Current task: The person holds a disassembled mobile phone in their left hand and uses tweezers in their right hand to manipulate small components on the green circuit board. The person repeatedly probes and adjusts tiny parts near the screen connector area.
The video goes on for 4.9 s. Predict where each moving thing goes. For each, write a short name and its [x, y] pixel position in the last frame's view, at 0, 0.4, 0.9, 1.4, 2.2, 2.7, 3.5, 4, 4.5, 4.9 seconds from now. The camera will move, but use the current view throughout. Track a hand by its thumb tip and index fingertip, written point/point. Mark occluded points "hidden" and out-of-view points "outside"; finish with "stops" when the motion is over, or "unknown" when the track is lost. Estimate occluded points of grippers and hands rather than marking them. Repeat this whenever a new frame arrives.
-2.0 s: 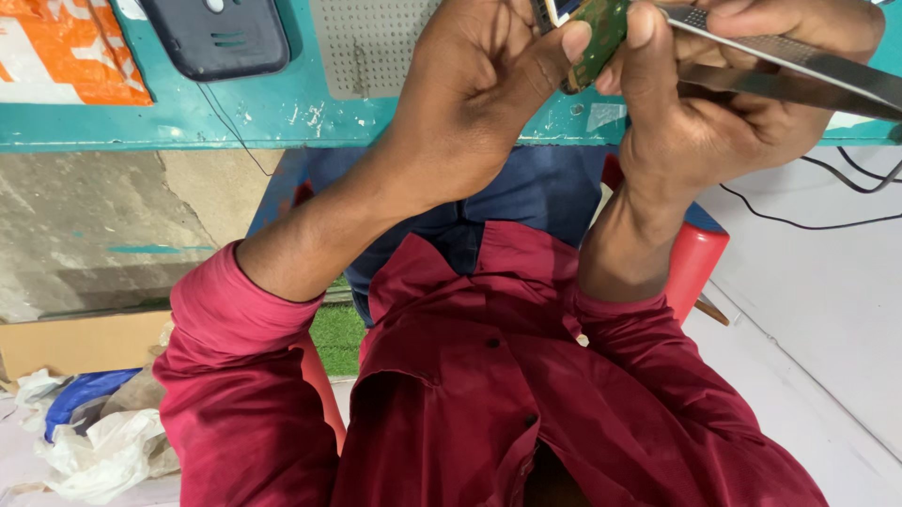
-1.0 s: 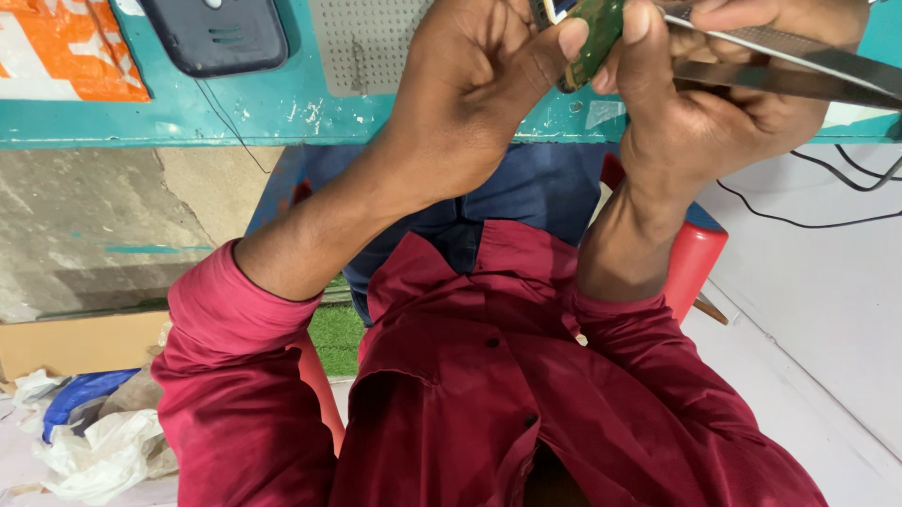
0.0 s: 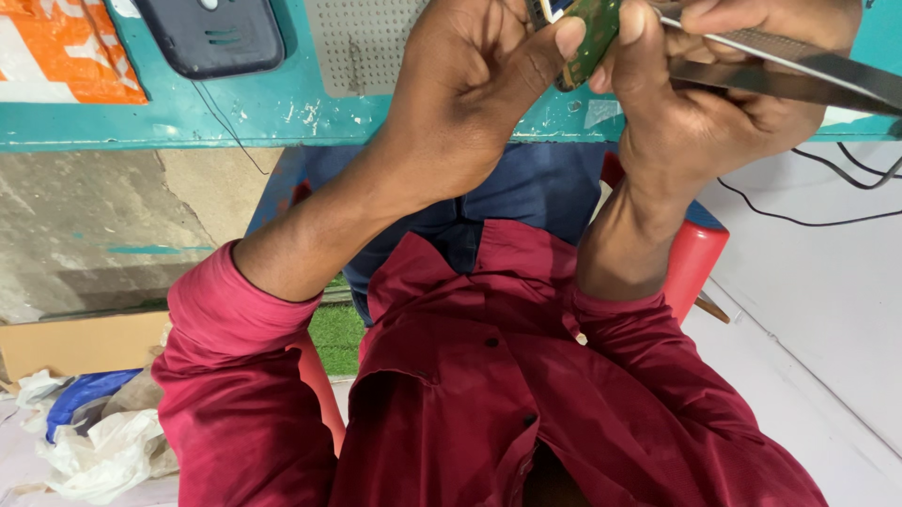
metal tweezers: [772, 63] [771, 63] [764, 66] [766, 70] [756, 87] [754, 84] [750, 87] [755, 84] [745, 89] [745, 89]
left hand: [566, 31]/[506, 96] [568, 30]/[517, 88] [566, 33]/[514, 91] [566, 30]/[514, 86] [572, 34]/[561, 58] [571, 34]/[551, 70] [567, 32]/[550, 58] [570, 32]/[548, 66] [566, 34]/[549, 76] [564, 34]/[542, 83]
right hand: outside/[722, 8] outside/[718, 3] outside/[706, 12] [633, 7]/[715, 14] [609, 19]/[684, 34] [611, 13]/[688, 22] [603, 19]/[677, 35] [623, 16]/[695, 27] [593, 19]/[660, 47] [593, 23]/[653, 45]

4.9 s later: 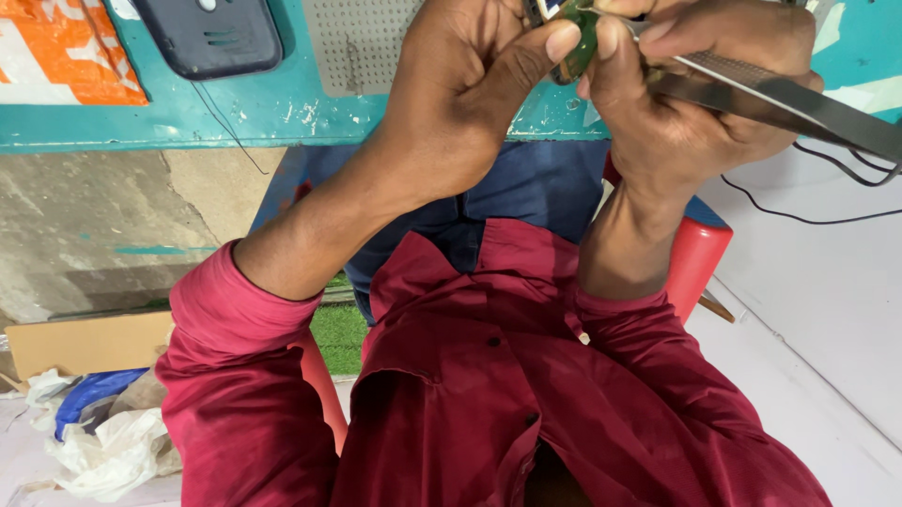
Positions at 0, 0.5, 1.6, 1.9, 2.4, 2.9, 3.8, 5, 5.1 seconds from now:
left hand: [564, 31]/[542, 81] [566, 30]/[542, 88] [564, 25]/[552, 77] [564, 30]/[528, 92] [561, 31]/[540, 68] [565, 25]/[534, 71] [568, 26]/[544, 82] [567, 26]/[563, 72] [568, 24]/[563, 72]
right hand: [594, 20]/[655, 42] [589, 15]/[656, 36] [595, 12]/[664, 33] [596, 11]/[671, 27] [590, 12]/[657, 29] outside/[679, 17] outside/[688, 2] [608, 7]/[678, 12] [605, 9]/[674, 15]

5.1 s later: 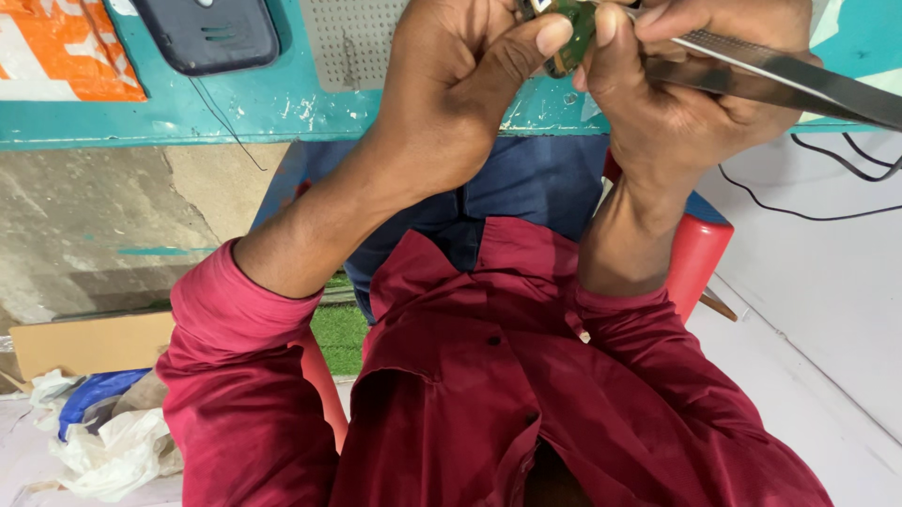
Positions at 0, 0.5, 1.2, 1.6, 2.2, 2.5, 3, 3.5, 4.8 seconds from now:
metal tweezers: [746, 66] [745, 64] [746, 65] [742, 69] [741, 67] [741, 64] [741, 66] [745, 62] [779, 56]
left hand: [561, 24]/[557, 71] [561, 20]/[568, 53] [563, 22]/[567, 57] [562, 25]/[573, 49] [555, 27]/[563, 56] [561, 19]/[569, 52] [561, 19]/[571, 46] [564, 17]/[571, 49] [543, 21]/[507, 91]
right hand: [598, 8]/[666, 14] outside/[670, 8] outside/[673, 7] outside/[666, 11] [592, 11]/[659, 15] outside/[665, 7] [596, 1]/[659, 14] outside outside

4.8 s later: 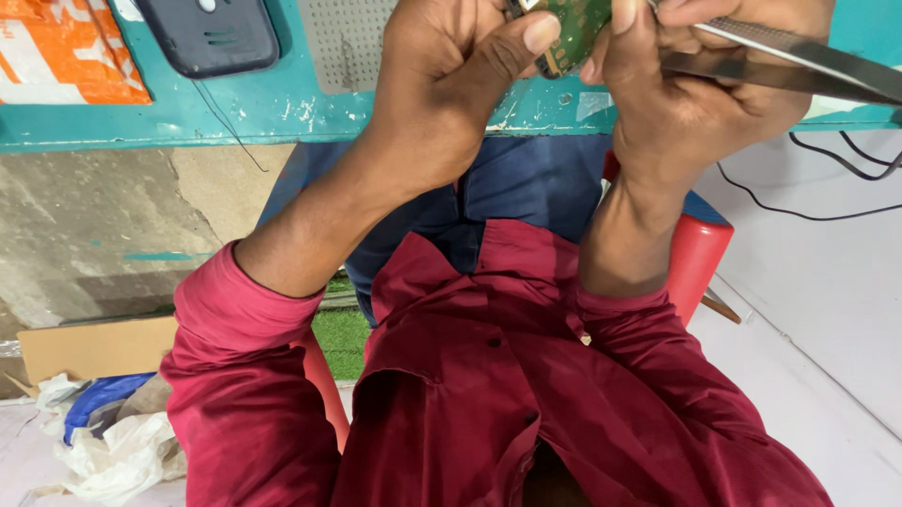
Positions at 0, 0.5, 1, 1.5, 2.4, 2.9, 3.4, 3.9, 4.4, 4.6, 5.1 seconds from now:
metal tweezers: [768, 56] [758, 64] [760, 59] [753, 61] [755, 59] [751, 57] stops
left hand: [537, 25]/[503, 93] [545, 23]/[488, 97] [544, 27]/[475, 102] [543, 26]/[480, 98] [544, 27]/[482, 104] [543, 29]/[477, 110] [538, 29]/[481, 106] [541, 28]/[478, 107] [542, 25]/[483, 104] [542, 29]/[481, 105] [539, 29]/[475, 102]
right hand: outside outside/[686, 5] outside outside outside/[684, 1] outside outside outside outside outside outside/[672, 1]

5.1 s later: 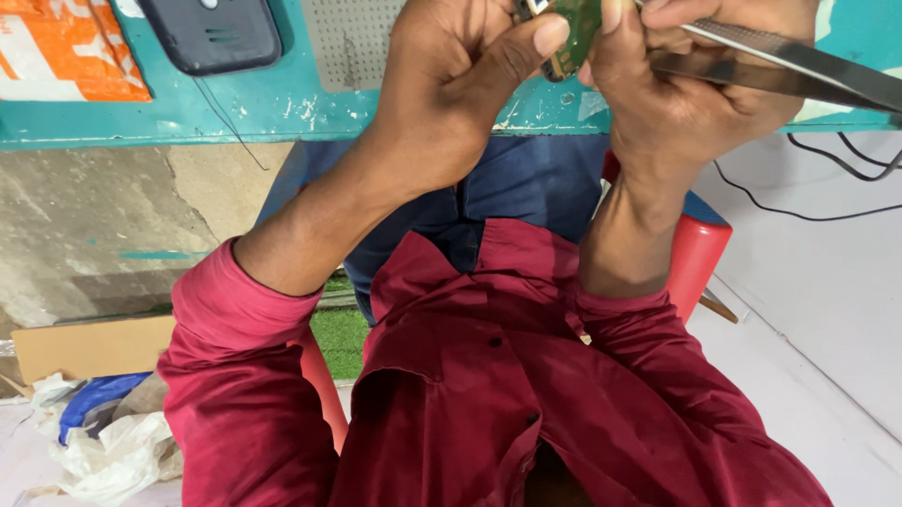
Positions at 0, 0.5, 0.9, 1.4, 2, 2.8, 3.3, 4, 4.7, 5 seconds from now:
disassembled phone with green circuit board: [567, 10] outside outside outside outside stops
metal tweezers: [757, 55] [764, 59] [779, 69] [799, 67] [794, 67] [792, 60] [792, 58] [781, 59] stops
left hand: [547, 27]/[481, 100] [550, 28]/outside [568, 30]/outside [562, 15]/outside [562, 23]/outside [562, 15]/outside [561, 12]/outside [563, 8]/outside [554, 14]/outside [559, 10]/outside
right hand: outside/[682, 1] outside outside outside outside outside outside outside stops

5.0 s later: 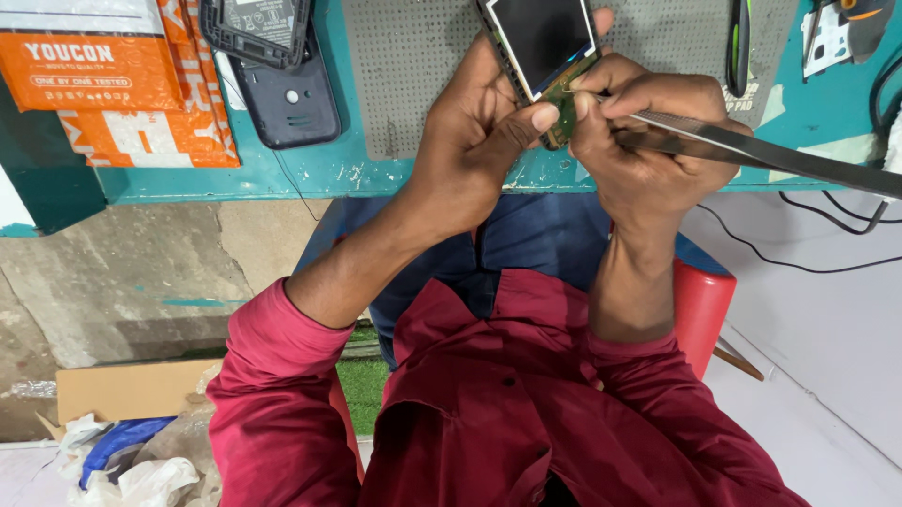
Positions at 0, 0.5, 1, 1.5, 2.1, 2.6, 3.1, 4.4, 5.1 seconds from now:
metal tweezers: [710, 138] [710, 135] [713, 136] [711, 139] [714, 138] [711, 136] [714, 131] [711, 124] [688, 135]
left hand: [548, 107]/[549, 17] [545, 109]/[549, 21] [550, 106]/[549, 34] [551, 108]/[551, 36] [548, 106]/[550, 33] [549, 105]/[544, 26] [549, 106]/[546, 14] [555, 115]/[549, 40] [551, 112]/[553, 35]
right hand: [575, 85]/[622, 92] [572, 80]/[621, 89] [576, 81]/[624, 87] [577, 80]/[627, 87] [577, 81]/[628, 86] [577, 80]/[626, 87] [584, 79]/[633, 86] [598, 95]/[671, 89] [569, 88]/[629, 86]

